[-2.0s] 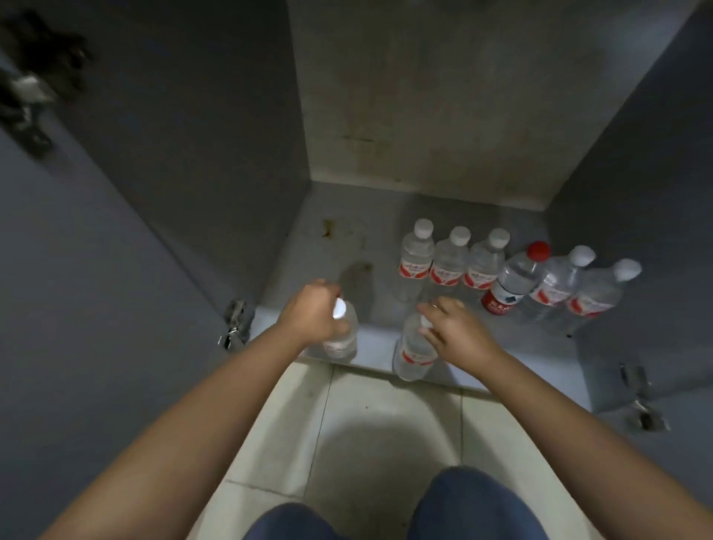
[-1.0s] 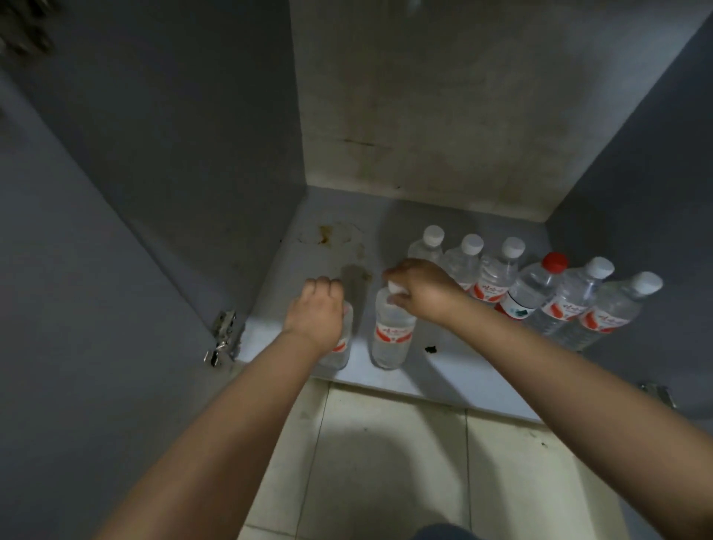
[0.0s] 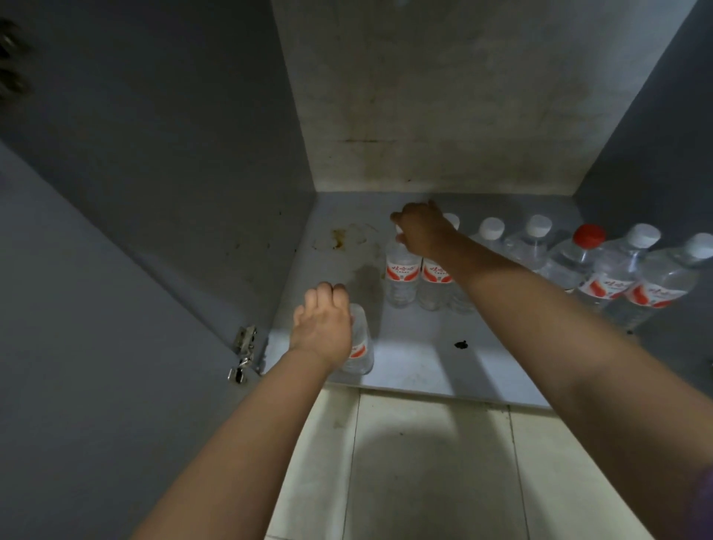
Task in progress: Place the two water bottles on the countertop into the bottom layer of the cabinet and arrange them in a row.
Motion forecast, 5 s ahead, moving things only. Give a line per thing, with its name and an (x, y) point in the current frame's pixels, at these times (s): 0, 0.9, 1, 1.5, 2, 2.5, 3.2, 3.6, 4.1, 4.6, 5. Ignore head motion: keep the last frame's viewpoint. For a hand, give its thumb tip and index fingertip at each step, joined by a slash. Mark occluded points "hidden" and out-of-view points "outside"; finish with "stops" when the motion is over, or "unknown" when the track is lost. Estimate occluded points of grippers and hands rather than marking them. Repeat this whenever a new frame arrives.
clear water bottle with white cap: (356, 343) (368, 272) (368, 270) (372, 272) (366, 257) stops
left hand: (349, 309)/(338, 283) (372, 229)/(357, 218) (370, 227)/(356, 217) (367, 235)/(359, 197) (308, 297)/(302, 285) unknown
right hand: (399, 236)/(400, 221) (412, 239)/(393, 201) (411, 241)/(393, 202) (408, 245)/(394, 202) (369, 278)/(376, 233) unknown

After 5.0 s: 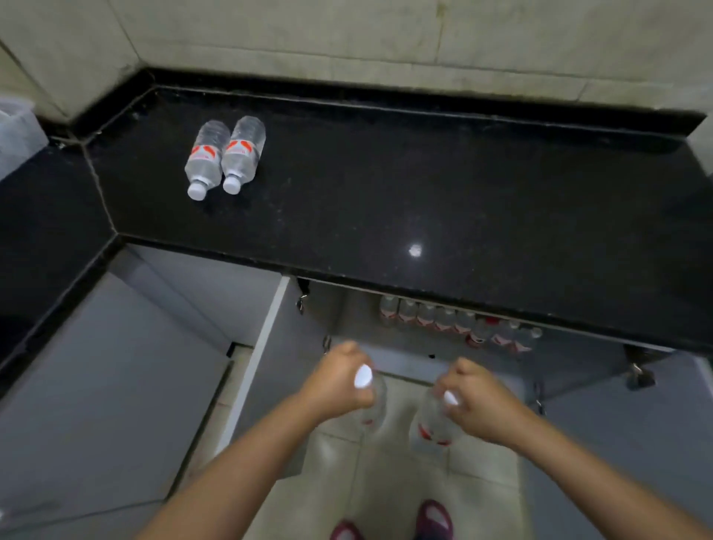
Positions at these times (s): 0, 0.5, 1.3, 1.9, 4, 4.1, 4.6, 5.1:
clear water bottle with white cap: (371, 401) (374, 364) (360, 356) (366, 356) (353, 310) stops
clear water bottle with white cap: (436, 423) (410, 373) (399, 365) (398, 366) (366, 311) stops
left hand: (381, 393)/(370, 371) (369, 364)/(371, 356) (360, 347)/(363, 330) (365, 346)/(366, 329) (356, 296)/(352, 283) (348, 298)/(340, 281) (344, 360)/(337, 366) (296, 382)/(288, 372)
right hand: (435, 398)/(426, 387) (427, 391)/(418, 380) (399, 359)/(392, 346) (398, 356)/(390, 345) (369, 333)/(371, 309) (368, 311)/(370, 289) (364, 345)/(367, 328) (350, 371)/(359, 367)

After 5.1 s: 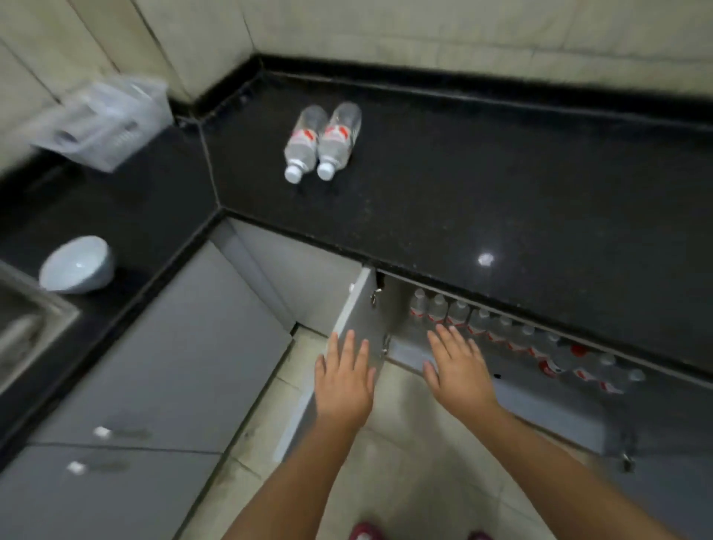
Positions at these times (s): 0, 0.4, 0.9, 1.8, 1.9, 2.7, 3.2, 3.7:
clear water bottle with white cap: (304, 140) (304, 140) (304, 140) (301, 149) (301, 165) (547, 471) (560, 423) (562, 409)
clear water bottle with white cap: (339, 137) (339, 137) (339, 137) (361, 143) (373, 170) (639, 499) (613, 448) (616, 425)
left hand: (372, 377)/(362, 365) (263, 252)/(254, 218) (275, 182)/(258, 165) (299, 194)/(301, 189) (301, 196)/(295, 195) (520, 446)/(516, 419) (554, 416)/(551, 397) (556, 399)/(554, 383)
right hand: (428, 377)/(434, 375) (378, 265)/(388, 243) (325, 171)/(324, 151) (377, 194)/(372, 184) (395, 204)/(389, 195) (650, 489)/(629, 458) (628, 445)/(624, 432) (626, 408)/(631, 397)

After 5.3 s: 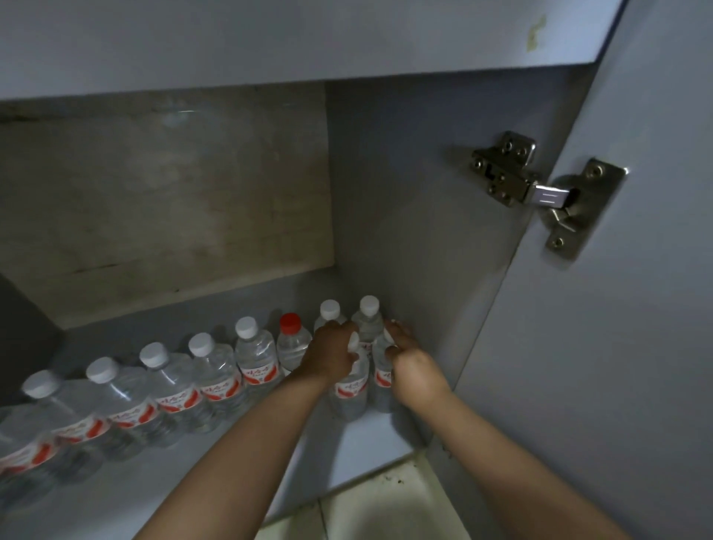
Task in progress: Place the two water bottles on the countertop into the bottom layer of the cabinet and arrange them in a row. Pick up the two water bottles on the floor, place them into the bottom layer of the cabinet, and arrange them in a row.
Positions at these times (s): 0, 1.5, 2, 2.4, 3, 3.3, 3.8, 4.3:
clear water bottle with white cap: (351, 382) (339, 363) stops

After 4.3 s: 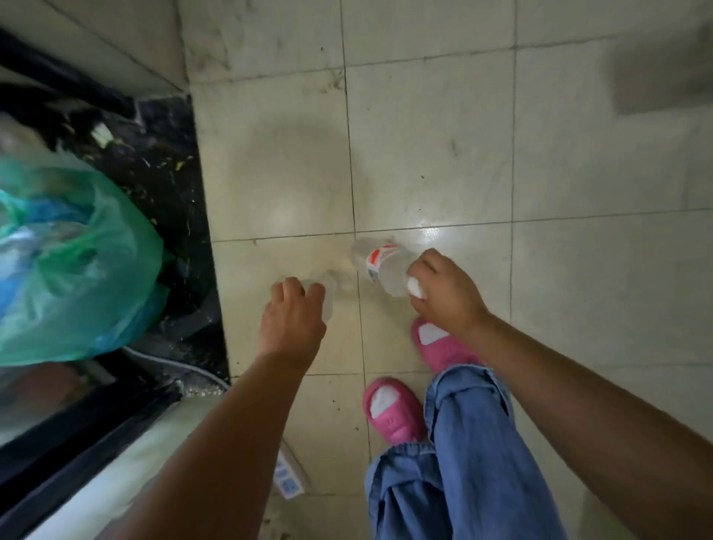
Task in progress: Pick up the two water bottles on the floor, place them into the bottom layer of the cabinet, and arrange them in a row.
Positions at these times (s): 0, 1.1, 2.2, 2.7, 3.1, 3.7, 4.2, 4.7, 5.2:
clear water bottle with white cap: (321, 297) outside outside outside outside outside outside outside outside
clear water bottle with white cap: (387, 265) outside outside outside outside outside outside outside outside
left hand: (313, 309)/(314, 281) outside outside outside outside outside outside outside outside
right hand: (428, 321)/(419, 291) outside outside outside outside outside outside outside outside

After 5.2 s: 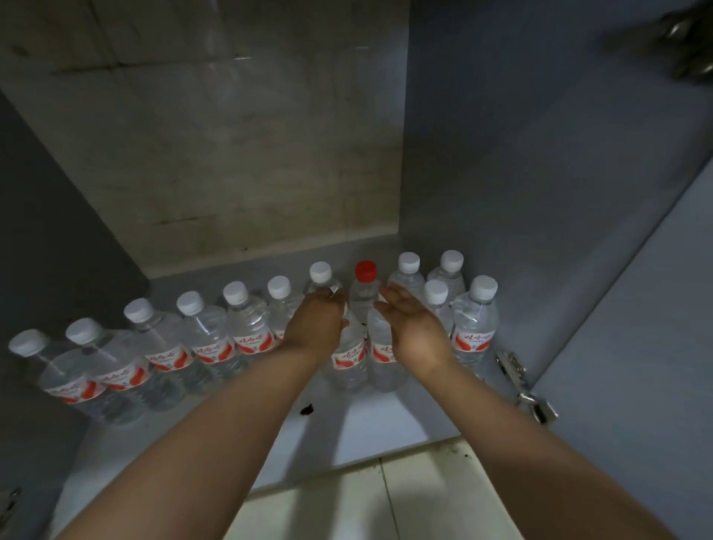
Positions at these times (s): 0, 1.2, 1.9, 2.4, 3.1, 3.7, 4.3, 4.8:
clear water bottle with white cap: (348, 351) (357, 330) stops
clear water bottle with white cap: (384, 346) hidden (387, 329) stops

